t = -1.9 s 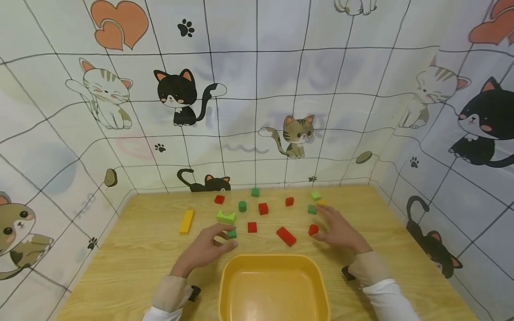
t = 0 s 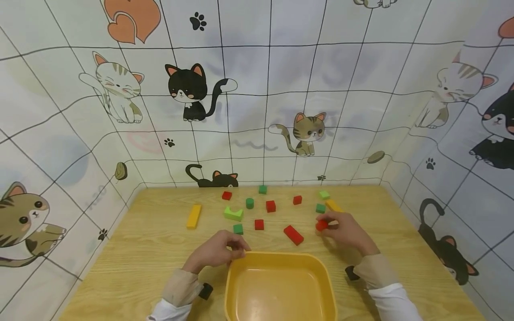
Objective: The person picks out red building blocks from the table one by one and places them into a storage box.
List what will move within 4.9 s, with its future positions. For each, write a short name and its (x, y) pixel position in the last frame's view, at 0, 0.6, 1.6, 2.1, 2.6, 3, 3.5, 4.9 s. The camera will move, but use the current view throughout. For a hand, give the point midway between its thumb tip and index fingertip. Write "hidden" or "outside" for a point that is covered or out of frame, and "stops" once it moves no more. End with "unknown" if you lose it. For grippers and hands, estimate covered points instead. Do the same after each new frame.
red cylinder block: (321, 225) (312, 218) (277, 234) (261, 249) (252, 268) (249, 276) stops
right hand: (322, 226) (315, 220) (279, 236) (262, 253) (253, 270) (250, 280) (250, 283) (260, 290)

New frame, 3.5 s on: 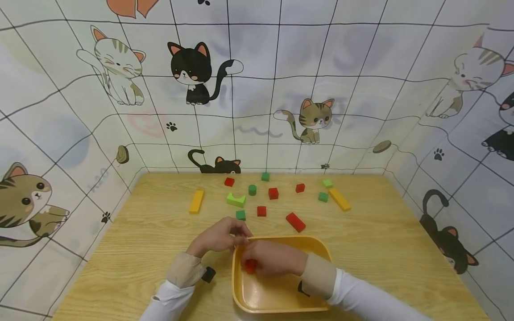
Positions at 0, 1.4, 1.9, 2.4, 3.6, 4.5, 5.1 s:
right hand: (253, 270) (264, 277) (279, 238) (291, 215) (294, 224) (296, 216) (289, 219)

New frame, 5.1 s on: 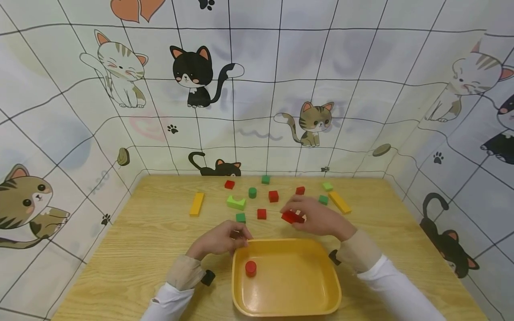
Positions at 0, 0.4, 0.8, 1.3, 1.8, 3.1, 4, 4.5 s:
long flat red block: (292, 218) (285, 226) (279, 237) (275, 252) (275, 262) (276, 274) stops
right hand: (290, 221) (282, 230) (275, 241) (271, 258) (271, 269) (271, 284) (270, 266) (277, 228)

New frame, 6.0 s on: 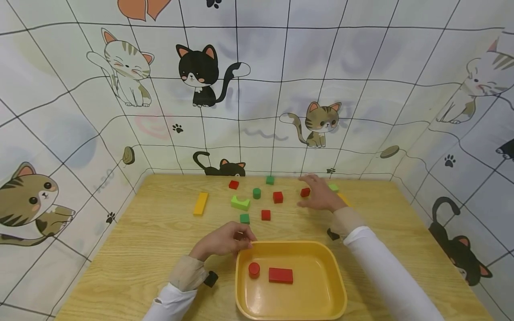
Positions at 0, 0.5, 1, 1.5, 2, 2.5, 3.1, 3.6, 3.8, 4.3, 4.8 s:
small red wedge block: (305, 192) (305, 192) (305, 193) (305, 194) (303, 196) (297, 211) (297, 243) (303, 264) (304, 268) (306, 273) (307, 273)
right hand: (302, 191) (304, 194) (307, 199) (305, 199) (302, 203) (298, 220) (298, 252) (305, 273) (307, 276) (309, 281) (310, 282)

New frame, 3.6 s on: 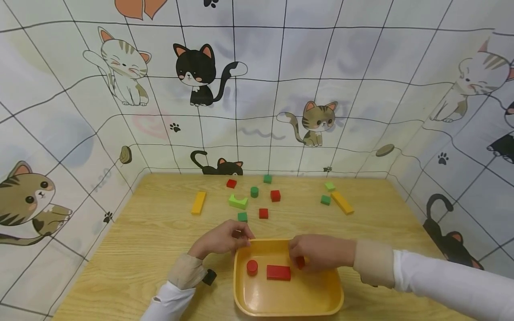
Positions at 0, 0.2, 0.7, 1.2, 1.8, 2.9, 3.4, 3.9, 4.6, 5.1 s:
right hand: (302, 270) (304, 273) (307, 277) (307, 279) (303, 279) (282, 215) (276, 196) (274, 190) (273, 197) (275, 199)

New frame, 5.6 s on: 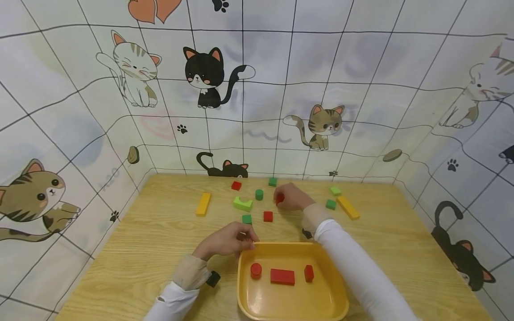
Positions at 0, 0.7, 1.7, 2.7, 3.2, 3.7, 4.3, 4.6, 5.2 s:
red cube block: (279, 198) (283, 199) (278, 206) (269, 246) (264, 272) (262, 296) (262, 306) stops
right hand: (282, 204) (284, 205) (277, 213) (267, 255) (264, 281) (262, 305) (262, 311) (263, 316) (264, 312)

